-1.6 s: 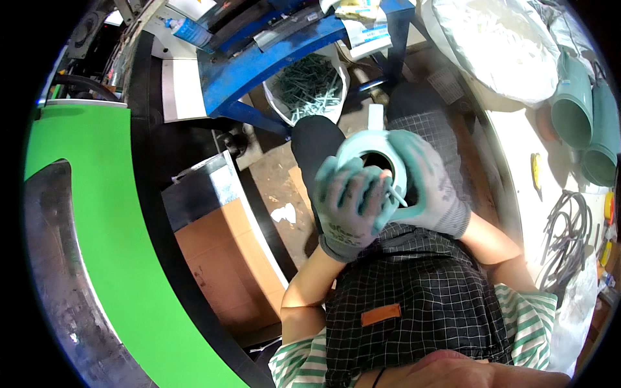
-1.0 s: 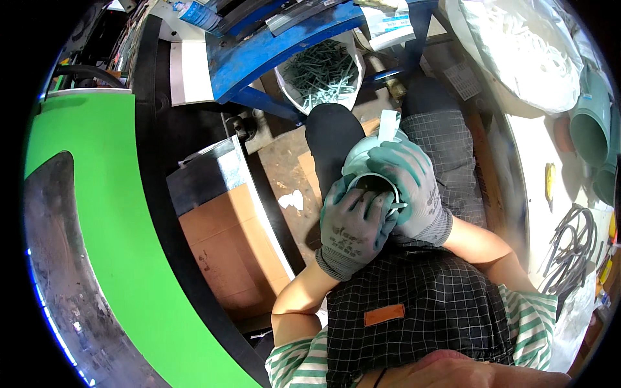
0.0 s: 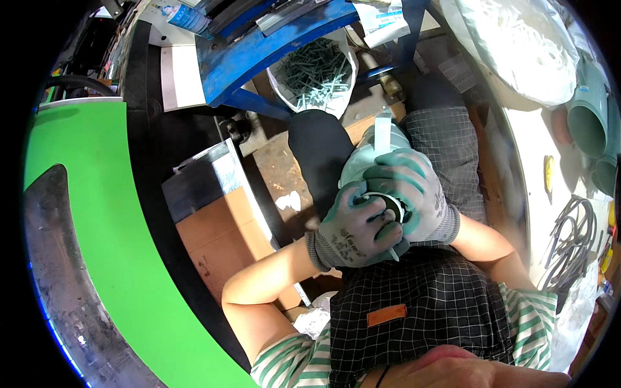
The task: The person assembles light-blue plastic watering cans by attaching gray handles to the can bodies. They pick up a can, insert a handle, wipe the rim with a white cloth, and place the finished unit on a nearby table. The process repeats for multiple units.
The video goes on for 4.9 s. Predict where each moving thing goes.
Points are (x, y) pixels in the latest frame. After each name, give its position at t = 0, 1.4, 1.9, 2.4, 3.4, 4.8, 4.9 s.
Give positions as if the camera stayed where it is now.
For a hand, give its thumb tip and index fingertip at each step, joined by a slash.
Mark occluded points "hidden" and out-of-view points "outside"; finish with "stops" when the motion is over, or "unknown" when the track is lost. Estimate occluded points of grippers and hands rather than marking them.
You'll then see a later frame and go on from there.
light-blue plastic flask body: (374, 173) (344, 107) (397, 176) (389, 175) (382, 183) (373, 162) (372, 161)
left hand: (387, 241)/(394, 228) (374, 163)/(318, 127) (418, 216)/(390, 152) (401, 196)/(377, 152) (397, 215)/(381, 162) (393, 202)/(373, 166) (388, 196)/(367, 160)
right hand: (382, 216)/(374, 182) (350, 143)/(347, 91) (425, 212)/(413, 146) (487, 34)/(496, 39) (511, 50)/(520, 53) (387, 204)/(384, 181) (389, 206)/(384, 182)

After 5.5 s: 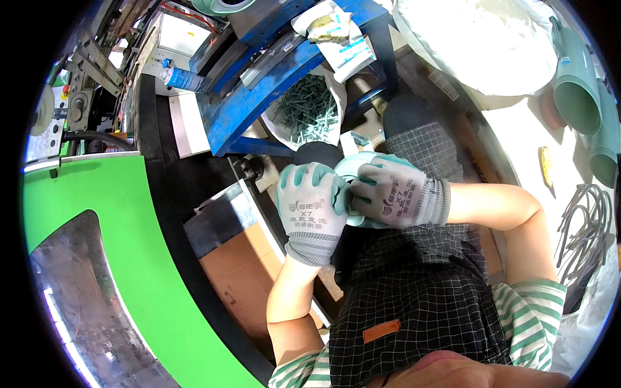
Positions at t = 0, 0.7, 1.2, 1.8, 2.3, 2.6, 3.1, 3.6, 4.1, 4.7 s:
light-blue plastic flask body: (359, 175) (406, 183) (412, 204) (404, 193) (404, 193) (404, 193) (404, 193) (404, 193) (470, 199) (463, 195)
small blue-and-white sticker: hidden hidden hidden hidden hidden hidden (358, 94) (344, 118) (382, 214) (393, 240)
left hand: (338, 195)/(336, 184) (401, 199)/(386, 173) (368, 160)/(352, 131) (351, 93)/(344, 87) (360, 94)/(363, 87) (362, 97)/(355, 87) (352, 92)/(346, 85) (338, 121)/(334, 117) (369, 210)/(363, 200) (384, 239)/(387, 223)
right hand: (366, 213)/(361, 205) (459, 230)/(475, 148) (480, 230)/(479, 192) (377, 53)/(372, 68) (379, 82)/(371, 74) (382, 82)/(371, 76) (380, 81)/(374, 75) (491, 170)/(485, 128) (572, 143)/(557, 120) (523, 85)/(507, 71)

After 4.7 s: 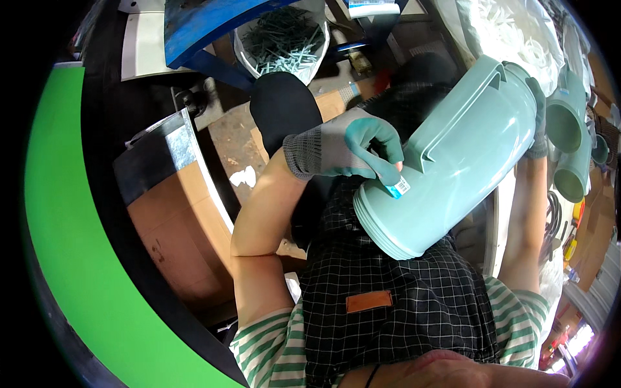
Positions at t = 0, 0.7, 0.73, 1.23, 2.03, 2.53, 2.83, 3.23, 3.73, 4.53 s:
light-blue plastic flask body: (451, 160) (452, 141) (452, 128) (480, 55) hidden hidden hidden hidden hidden hidden
light-blue plastic flask body: hidden hidden hidden hidden (373, 168) (362, 151) (394, 158) (411, 165) (397, 156) (397, 173)
gray curved plastic handle: hidden hidden hidden hidden hidden hidden hidden (562, 208) (510, 78) (331, 13)
small blue-and-white sticker: (398, 187) (386, 151) (379, 129) hidden hidden hidden hidden hidden hidden hidden
left hand: (389, 184)/(392, 167) (336, 151)/(346, 151) (330, 148)/(341, 143) outside (366, 199)/(362, 200) (348, 194)/(338, 190) (368, 200)/(352, 196) (380, 209)/(387, 206) (381, 90)/(368, 26) (291, 61)/(309, 85)
right hand: (526, 89)/(515, 72) (542, 97)/(526, 75) (546, 98)/(531, 73) (536, 163)/(516, 129) unknown

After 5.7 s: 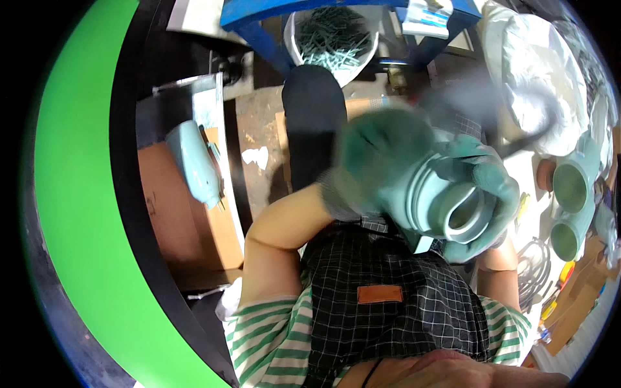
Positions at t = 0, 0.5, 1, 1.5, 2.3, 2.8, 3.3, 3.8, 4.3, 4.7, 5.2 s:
light-blue plastic flask body: (437, 189) (405, 188) (433, 186) (416, 168) hidden hidden hidden hidden hidden hidden hidden
light-blue plastic flask body: (195, 163) (195, 163) (195, 163) (195, 163) (195, 163) (182, 166) (201, 157) (399, 80) (422, 112) (405, 106) (417, 113)
gray curved plastic handle: (529, 92) (388, 40) (434, 60) (341, 24) hidden hidden hidden hidden hidden hidden hidden
thin light-blue plastic sprue: (221, 205) (221, 205) (221, 205) (221, 205) (221, 205) (254, 201) (291, 198) (332, 194) (410, 139) (385, 141) (390, 167)
left hand: (399, 139)/(404, 139) (302, 95)/(324, 120) (400, 246)/(396, 186) (380, 221)/(356, 122) (286, 109)/(274, 96) (210, 163)/(210, 166) (194, 169)/(190, 179) (316, 110)/(324, 86) (398, 143)/(401, 112) (381, 146)/(380, 129) (394, 179)/(398, 147)
right hand: (461, 220)/(469, 146) (445, 128)/(445, 70) (455, 134)/(447, 88) (471, 123)/(487, 92) (573, 206)/(573, 218) (483, 140)/(505, 125) (440, 122)/(460, 97) (404, 132)/(360, 123) (393, 160)/(425, 108) (373, 138)/(397, 95) (388, 155)/(400, 109)

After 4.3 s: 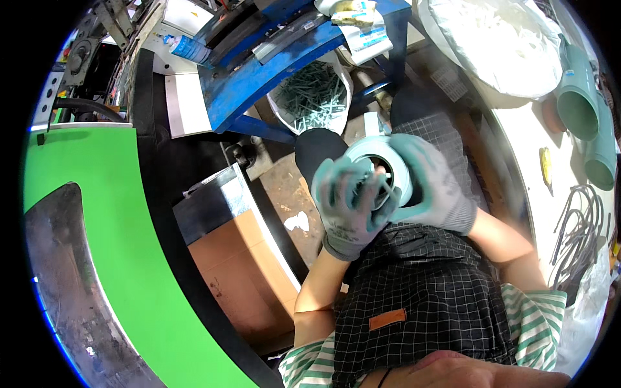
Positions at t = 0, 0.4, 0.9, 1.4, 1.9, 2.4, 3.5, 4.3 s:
light-blue plastic flask body: (374, 173) (362, 170) (377, 171) (317, 122) (386, 176) (402, 177) (368, 163) (376, 157)
thin light-blue plastic sprue: (389, 190) (376, 192) (390, 213) hidden hidden hidden hidden hidden
left hand: (387, 192)/(372, 165) (375, 199)/(367, 185) (399, 225)/(389, 196) (356, 169)/(299, 134) (398, 208)/(357, 152) (406, 203)/(390, 159) (375, 199)/(362, 186) (355, 175)/(361, 162)
right hand: (391, 209)/(396, 144) (362, 198)/(360, 152) (381, 209)/(370, 163) (332, 166)/(313, 112) (418, 188)/(398, 130) (498, 32)/(499, 31) (394, 205)/(384, 184) (388, 199)/(377, 190)

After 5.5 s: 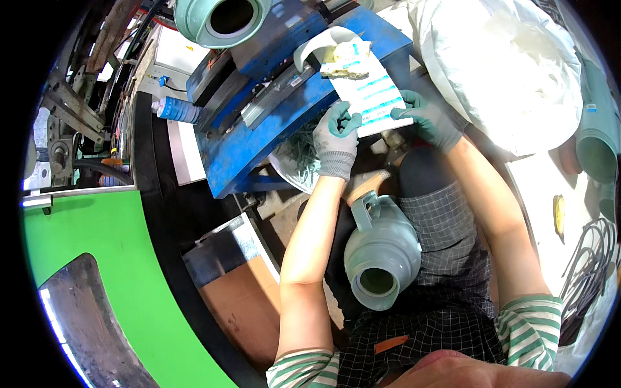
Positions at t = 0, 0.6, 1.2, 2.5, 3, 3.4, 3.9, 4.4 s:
light-blue plastic flask body: (221, 16) (221, 16) (221, 16) (221, 16) (197, 8) (323, 276) (383, 311) (406, 292)
light-blue plastic flask body: (381, 250) (381, 250) (492, 248) (422, 242) (524, 97) (411, 20) outside outside
small blue-and-white sticker: (366, 121) (343, 201) (390, 298) (337, 232) hidden hidden hidden hidden
left hand: (361, 118)/(347, 104) (335, 206)/(333, 202) (383, 293)/(387, 279) (324, 239)/(331, 214) (301, 48)/(248, 24) (361, 292)/(335, 301) (392, 315)/(392, 322) (389, 308)/(370, 316)
right hand: (395, 112)/(384, 99) (418, 287)/(426, 217) (586, 177)/(554, 117) (524, 274)/(512, 177) (569, 222)/(553, 190) (552, 116)/(490, 94) outside (537, 191)/(541, 179)

